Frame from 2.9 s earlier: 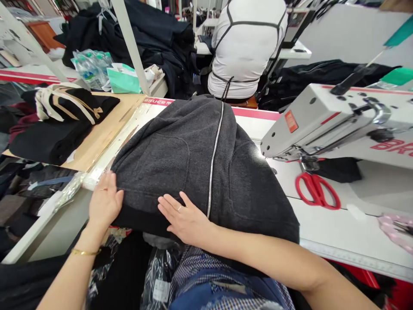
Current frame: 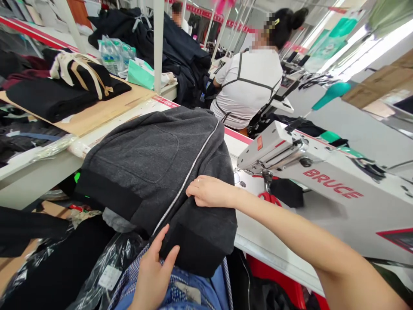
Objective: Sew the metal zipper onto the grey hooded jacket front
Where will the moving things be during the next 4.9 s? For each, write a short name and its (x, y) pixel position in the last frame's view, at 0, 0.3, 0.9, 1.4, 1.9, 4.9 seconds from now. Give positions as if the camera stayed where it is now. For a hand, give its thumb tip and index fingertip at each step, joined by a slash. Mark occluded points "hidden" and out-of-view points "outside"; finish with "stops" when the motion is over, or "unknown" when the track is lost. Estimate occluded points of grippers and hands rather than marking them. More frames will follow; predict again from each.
grey zippered jacket with black hem: (166, 179) (165, 180) (163, 176) (161, 177) (157, 180) (174, 163)
left hand: (176, 247)/(166, 226) (162, 243)/(162, 231) (140, 230)/(144, 226) (141, 226)/(142, 227) (140, 228)/(142, 233) unknown
right hand: (195, 196)/(189, 197) (194, 195)/(187, 199) (157, 182)/(151, 188) (153, 188)/(157, 188) (156, 188)/(160, 188) (194, 174)/(192, 174)

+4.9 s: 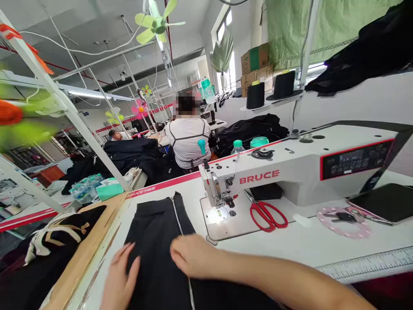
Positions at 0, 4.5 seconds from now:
grey zippered jacket with black hem: (165, 254) (186, 263)
right hand: (178, 258)/(178, 257) outside/(170, 290)

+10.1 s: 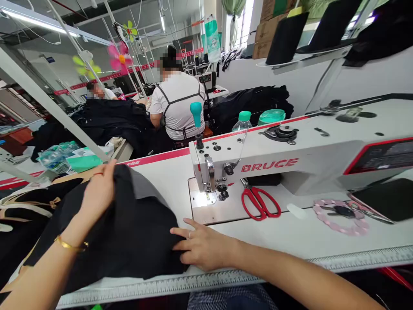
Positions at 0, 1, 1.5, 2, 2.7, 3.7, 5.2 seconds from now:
dark grey unfinished jacket body: (116, 228) (71, 280) (71, 280) (71, 280) (71, 280) (87, 257) (160, 199)
black ribbed fabric strip: hidden outside outside hidden outside hidden (200, 221)
left hand: (116, 180)/(118, 167) outside outside unknown
right hand: (189, 259)/(185, 263) (182, 255)/(168, 248) unknown

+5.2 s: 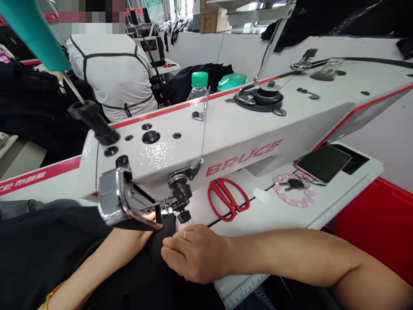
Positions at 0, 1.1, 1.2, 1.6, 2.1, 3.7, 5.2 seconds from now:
dark grey unfinished jacket body: (65, 254) (69, 257) (70, 257) (75, 258) (75, 257) hidden hidden
black ribbed fabric strip: (152, 263) (162, 271) (163, 271) (166, 267) (165, 262) hidden hidden
left hand: (157, 224)/(159, 226) (157, 219)/(161, 221) (156, 219)/(158, 220) (154, 217)/(153, 219) (156, 216)/(153, 221) unknown
right hand: (172, 254)/(174, 257) (177, 245)/(176, 249) (176, 241)/(176, 244) (177, 237)/(177, 239) (176, 200)/(180, 208) (333, 266)/(325, 260) unknown

